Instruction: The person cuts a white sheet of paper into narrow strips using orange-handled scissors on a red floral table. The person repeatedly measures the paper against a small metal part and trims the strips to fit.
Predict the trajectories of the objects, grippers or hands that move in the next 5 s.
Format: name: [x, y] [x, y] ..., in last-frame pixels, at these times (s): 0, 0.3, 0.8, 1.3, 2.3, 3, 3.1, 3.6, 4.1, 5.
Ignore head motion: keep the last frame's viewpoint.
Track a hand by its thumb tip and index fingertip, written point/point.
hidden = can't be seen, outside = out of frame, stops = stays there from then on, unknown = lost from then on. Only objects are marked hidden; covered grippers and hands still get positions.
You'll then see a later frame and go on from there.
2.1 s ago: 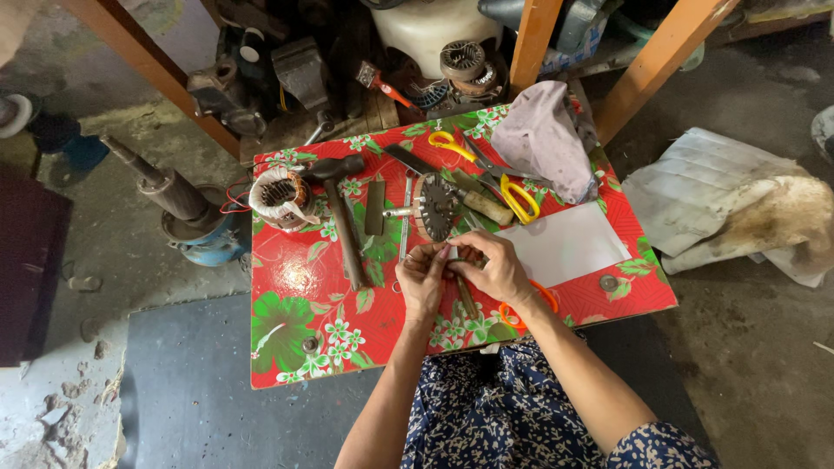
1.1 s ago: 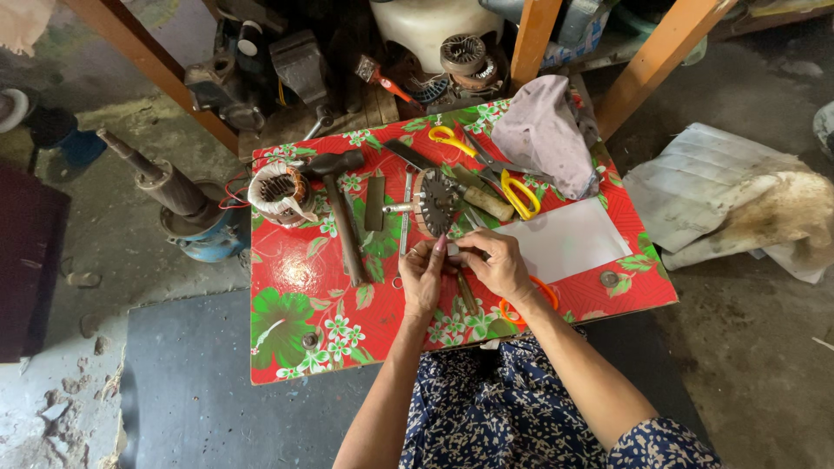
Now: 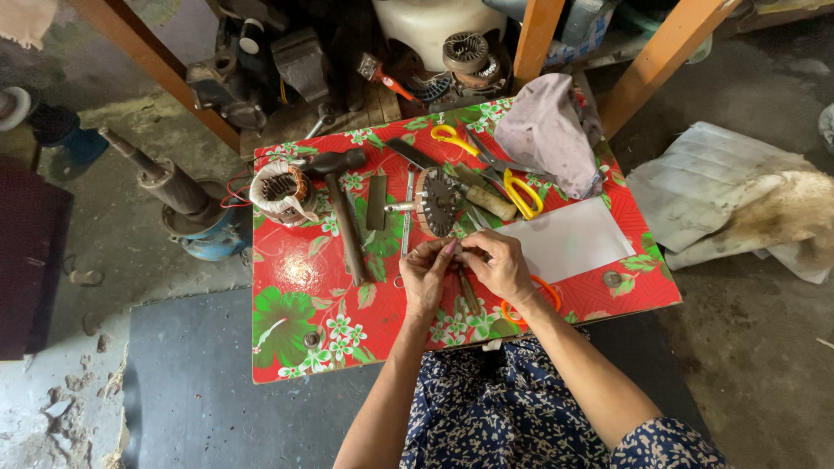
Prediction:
white paper sheet: [568, 242] [568, 242] [568, 242] [568, 242] [568, 242] [535, 249] [534, 252] [528, 262] [536, 257] [547, 209]
orange-handled scissors: [519, 298] [519, 298] [519, 298] [519, 298] [507, 276] [483, 280] stops
right hand: [461, 252]/[463, 243] [465, 253]/[461, 248] [457, 260]/[462, 251] [461, 256]/[461, 251] [511, 282]/[520, 261] [532, 283]/[536, 219] [534, 286]/[536, 220] [538, 289]/[540, 235] [563, 290]/[543, 214] [570, 214]/[572, 198]

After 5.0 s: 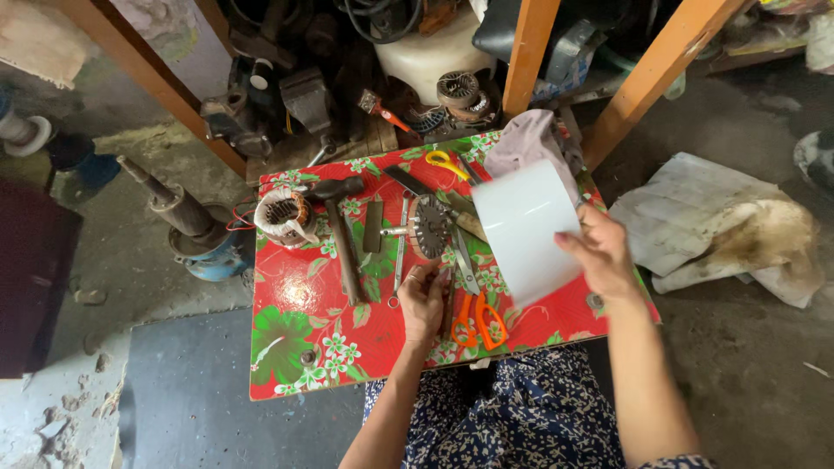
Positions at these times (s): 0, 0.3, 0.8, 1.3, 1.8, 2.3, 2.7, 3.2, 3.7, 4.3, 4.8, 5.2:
white paper sheet: [530, 232] [503, 244] [500, 238] [503, 236] [502, 236] [496, 236] [492, 237] [513, 234] [528, 220] [515, 223] [512, 219] [508, 223]
left hand: [441, 274]/[442, 262] [443, 278]/[444, 274] [443, 272]/[445, 274] [457, 271]/[458, 267] [467, 273]/[467, 277] [468, 272]/[467, 277] [466, 273]/[463, 276] [458, 270]/[456, 270] [464, 270]/[463, 276] [464, 259]/[466, 259] [471, 264]/[469, 266] [473, 265]/[469, 265]
right hand: [556, 236]/[558, 221] [518, 245]/[528, 238] [499, 271]/[519, 240] [506, 264]/[515, 231] [511, 258]/[512, 236] [502, 275]/[503, 256] [513, 255]/[512, 267] [524, 262]/[520, 251] [518, 254]/[514, 245] [500, 258]/[495, 249] [499, 252]/[496, 249] [484, 270]/[483, 259]

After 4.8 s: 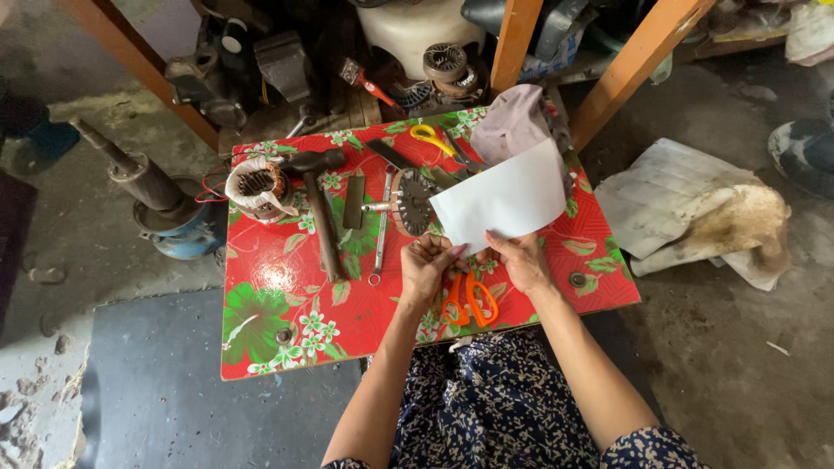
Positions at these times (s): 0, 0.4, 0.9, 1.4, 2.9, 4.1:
white paper sheet: [502, 199] [498, 203] [490, 203] stops
right hand: [486, 234]/[482, 232] [471, 252]/[470, 241] [471, 250]/[470, 244] [470, 259]/[470, 243] [472, 254]/[469, 247] [470, 251]/[474, 239]

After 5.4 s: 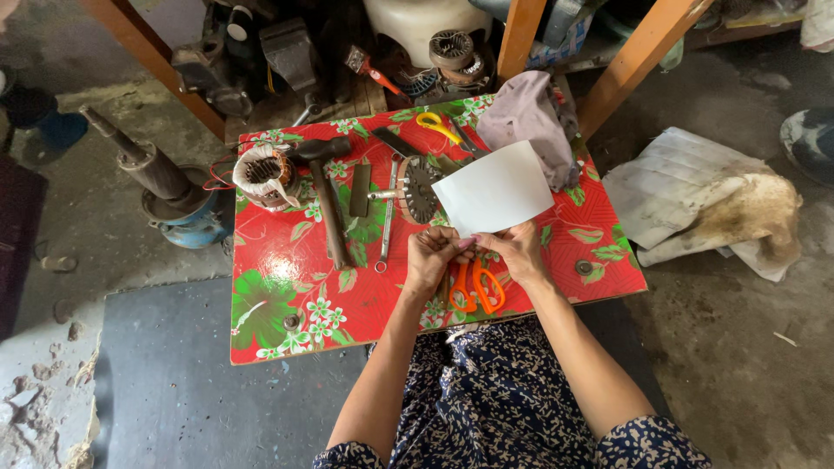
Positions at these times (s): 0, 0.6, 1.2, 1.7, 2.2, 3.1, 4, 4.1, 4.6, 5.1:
white paper sheet: [494, 190] [495, 187] [473, 183] [474, 191] [478, 191] stops
orange-handled scissors: [474, 272] [474, 272] [474, 272] [475, 269] [516, 298] [487, 275] [485, 273] [486, 272] stops
right hand: [476, 235]/[477, 229] [475, 237]/[477, 229] [475, 250]/[486, 236] [485, 294]/[495, 261] [531, 327]/[523, 299] [504, 296]/[493, 298] [497, 294]/[491, 293] [497, 295]/[491, 295] [499, 300]/[491, 292] [500, 302]/[495, 291]

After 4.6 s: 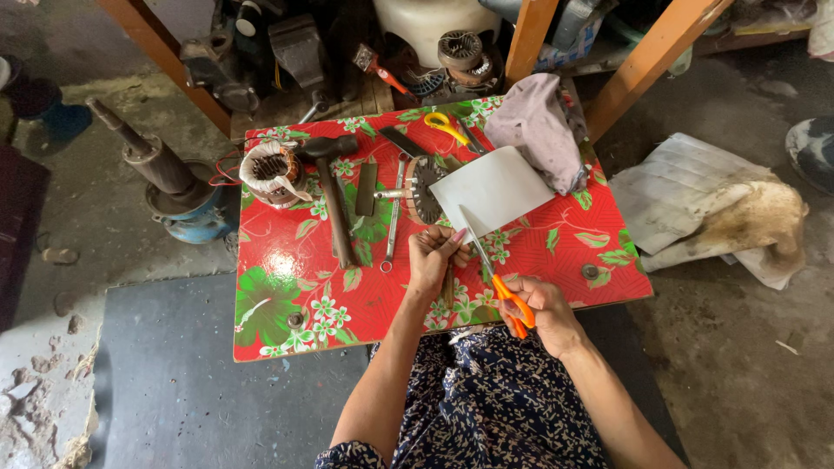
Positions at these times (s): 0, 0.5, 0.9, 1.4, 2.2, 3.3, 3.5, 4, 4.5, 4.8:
white paper sheet: [490, 190] [490, 190] [491, 190] [495, 187] [502, 197] [507, 203] [507, 203] [497, 211] [507, 217] [506, 218]
left hand: [460, 232]/[460, 241] [461, 232]/[462, 240] [461, 231]/[463, 240] [454, 229]/[460, 220] [458, 225]/[460, 232] [463, 228]/[463, 238] [463, 228]/[464, 237] [448, 218]/[456, 234] [454, 222]/[458, 240] [454, 222]/[459, 238]
right hand: [505, 301]/[497, 294] [506, 304]/[501, 292] [519, 302]/[510, 295] [526, 291]/[514, 282] [506, 313]/[503, 303] [503, 306]/[499, 300] [506, 311]/[498, 301] [501, 319]/[496, 305] [513, 305]/[498, 302] [520, 308]/[499, 301]

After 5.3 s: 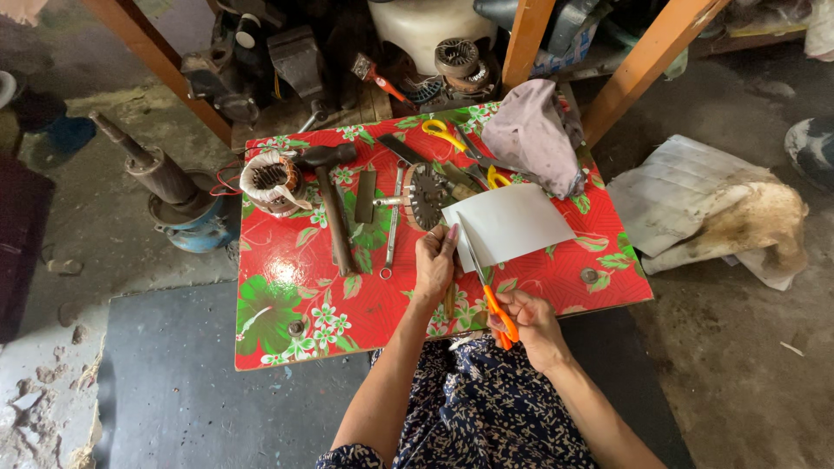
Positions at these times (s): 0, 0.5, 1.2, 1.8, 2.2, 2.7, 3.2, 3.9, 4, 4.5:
white paper sheet: [508, 225] [511, 227] [519, 232] [524, 237] stops
orange-handled scissors: [486, 285] [485, 283] [488, 283] [488, 286] [487, 284] [487, 283] [508, 280] [545, 237] [552, 238] [506, 254]
narrow white paper strip: hidden hidden hidden hidden hidden hidden [464, 252] [454, 266] [453, 266] [441, 264]
left hand: [454, 227]/[461, 244] [456, 229]/[462, 243] [450, 223]/[463, 239] [458, 229]/[462, 244] [459, 228]/[464, 242] [460, 228]/[463, 245] [451, 232]/[458, 243] [445, 240]/[447, 244] [441, 242]/[443, 242] [436, 239]/[441, 241]
right hand: [498, 314]/[494, 307] [498, 307]/[492, 302] [493, 316]/[491, 301] [492, 317]/[488, 302] [492, 316]/[488, 303] [491, 313]/[489, 303] [508, 311]/[511, 292] [548, 263]/[558, 238] [549, 263]/[560, 239] [504, 280]/[508, 259]

